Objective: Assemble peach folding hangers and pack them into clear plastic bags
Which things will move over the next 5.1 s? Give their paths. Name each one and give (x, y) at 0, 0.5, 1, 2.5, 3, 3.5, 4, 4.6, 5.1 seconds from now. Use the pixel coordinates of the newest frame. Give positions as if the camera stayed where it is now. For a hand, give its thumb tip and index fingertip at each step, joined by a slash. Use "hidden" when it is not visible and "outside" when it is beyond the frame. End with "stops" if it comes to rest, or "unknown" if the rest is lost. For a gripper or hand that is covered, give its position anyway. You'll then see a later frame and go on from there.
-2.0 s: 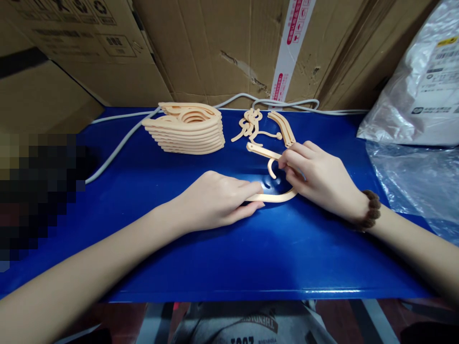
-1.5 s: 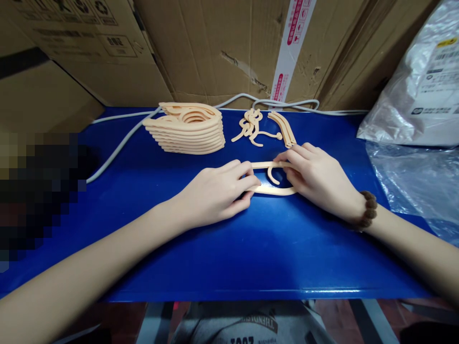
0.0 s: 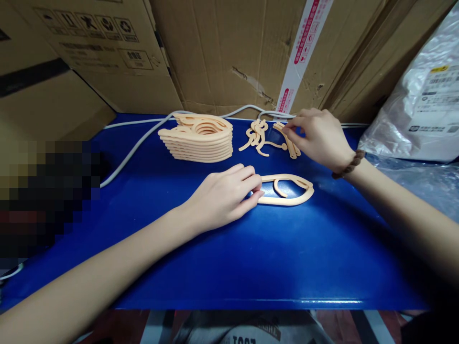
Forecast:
peach folding hanger: (283, 190) (284, 190) (282, 190) (279, 191) (288, 192) (293, 182) (294, 183) (296, 177) (297, 177)
small peach hanger clip: (256, 131) (256, 131) (257, 130) (248, 164) (245, 169) (249, 184) (257, 190) (259, 192) (257, 196)
left hand: (260, 191)/(253, 194) (266, 194)/(248, 200) (256, 178)/(250, 189) (254, 160)/(247, 184) (252, 169)/(238, 179) (257, 183)/(242, 191) (261, 191)/(249, 199) (260, 191)/(251, 201) (265, 206)/(248, 200)
right hand: (285, 128)/(286, 134) (263, 133)/(268, 135) (258, 131)/(267, 137) (271, 211)/(274, 208) (276, 214)/(280, 211) (281, 207)/(285, 209) (280, 206)/(278, 203) (280, 202)/(274, 193) (283, 201)/(276, 193)

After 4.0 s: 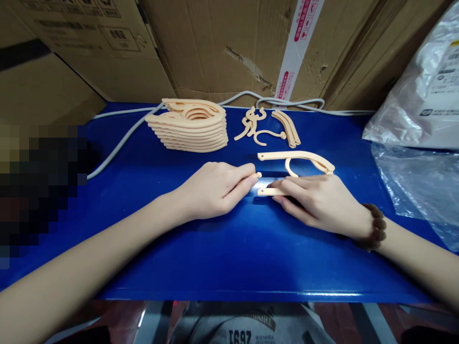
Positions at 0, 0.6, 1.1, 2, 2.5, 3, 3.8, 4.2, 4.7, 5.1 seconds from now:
peach folding hanger: (293, 171) (294, 165) (295, 164) (297, 162) (292, 166) (289, 170) stops
small peach hanger clip: (252, 178) (254, 181) (253, 185) (252, 182) (251, 187) (253, 188) (250, 191) stops
left hand: (256, 179)/(244, 189) (256, 179)/(246, 191) (261, 196)/(243, 190) (261, 185)/(244, 196) (259, 194)/(241, 192) (262, 190)/(240, 188) (258, 193)/(238, 191) (258, 194)/(236, 192) (258, 194)/(237, 195) (257, 196)/(237, 197)
right hand: (277, 196)/(276, 192) (277, 191)/(271, 183) (279, 190)/(273, 182) (278, 190)/(273, 179) (276, 192)/(269, 182) (277, 194)/(265, 186) stops

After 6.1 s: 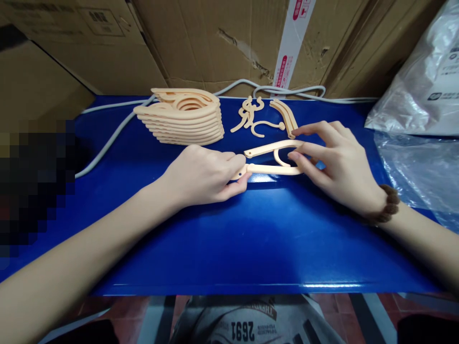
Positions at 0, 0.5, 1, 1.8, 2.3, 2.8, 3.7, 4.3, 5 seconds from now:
peach folding hanger: (279, 159) (281, 170) (284, 175) (286, 172) (284, 173) (277, 175) (257, 188) (244, 181) (248, 173)
small peach hanger clip: (240, 174) (243, 191) (242, 202) (262, 189) (264, 189) (266, 184) (251, 172) (254, 169) (254, 163)
left hand: (246, 171)/(227, 180) (245, 191)/(233, 193) (265, 213)/(241, 201) (265, 194)/(253, 189) (250, 179)/(240, 190) (231, 182)/(249, 182) (253, 180)/(248, 171) (247, 174)/(253, 168) (239, 166)/(250, 164)
right hand: (293, 155)/(289, 154) (288, 161)/(285, 164) (288, 160)/(285, 164) (289, 161)/(282, 154) (289, 163)/(284, 159) (286, 170)/(279, 166) (277, 199)/(271, 199) (273, 191)/(265, 186) (279, 168)/(275, 161)

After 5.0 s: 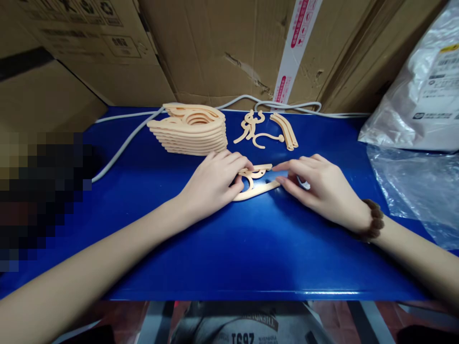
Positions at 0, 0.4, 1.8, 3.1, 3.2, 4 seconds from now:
small peach hanger clip: (250, 124) (250, 124) (294, 167) (284, 174) (284, 173) (289, 183)
left hand: (241, 175)/(251, 173) (240, 175)/(250, 172) (241, 176)/(250, 178) (265, 199)/(263, 194) (265, 195)/(265, 190) (266, 194)/(263, 188)
right hand: (278, 178)/(274, 172) (256, 123)/(262, 122) (290, 162)/(295, 164) (286, 180)/(274, 172) (288, 179)/(273, 170) (281, 192)/(275, 190)

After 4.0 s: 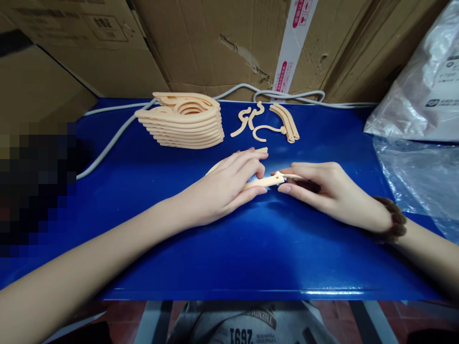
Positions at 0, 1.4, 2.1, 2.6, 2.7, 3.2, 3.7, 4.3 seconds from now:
peach folding hanger: (248, 172) (247, 174) (247, 175) (247, 176) (248, 178) (250, 191) stops
small peach hanger clip: (290, 177) (290, 186) (290, 188) (292, 190) (293, 193) (301, 216) (298, 196) (266, 197)
left hand: (265, 189)/(262, 183) (265, 193)/(264, 189) (264, 194)/(264, 190) (264, 195)/(262, 193) (266, 198)/(260, 195) (251, 184)/(264, 165) (255, 182)/(263, 158) (257, 180)/(263, 159)
right hand: (281, 186)/(274, 185) (283, 188)/(274, 176) (282, 190)/(273, 177) (280, 191)/(274, 184) (277, 202)/(276, 189) (276, 247)/(271, 208) (277, 217)/(272, 178) (270, 243)/(263, 209)

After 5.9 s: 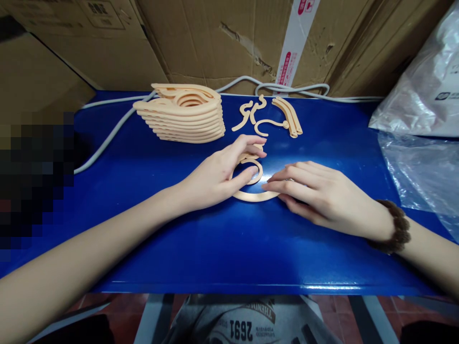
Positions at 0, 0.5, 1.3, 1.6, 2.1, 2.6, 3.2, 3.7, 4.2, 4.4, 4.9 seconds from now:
peach folding hanger: (252, 179) (256, 178) (268, 183) (269, 171) (271, 160) (273, 154) (178, 66) (183, 91) (184, 93) (185, 93) (186, 97)
small peach hanger clip: hidden (270, 186) (251, 187) (250, 177) (248, 171) (247, 164) hidden hidden hidden hidden hidden
left hand: (256, 170)/(268, 144) (251, 165)/(269, 155) (265, 213)/(274, 153) (262, 191)/(274, 143) (259, 183)/(272, 137) (257, 173)/(273, 124) (162, 86)/(167, 25) (170, 108)/(180, 61) (171, 109)/(181, 62) (171, 110)/(181, 61) (154, 118)/(165, 66)
right hand: (283, 197)/(265, 188) (288, 184)/(271, 176) (276, 211)/(261, 174) (290, 164)/(291, 155) (295, 159)/(307, 175) (332, 117)/(300, 155) (287, 181)/(274, 162) stops

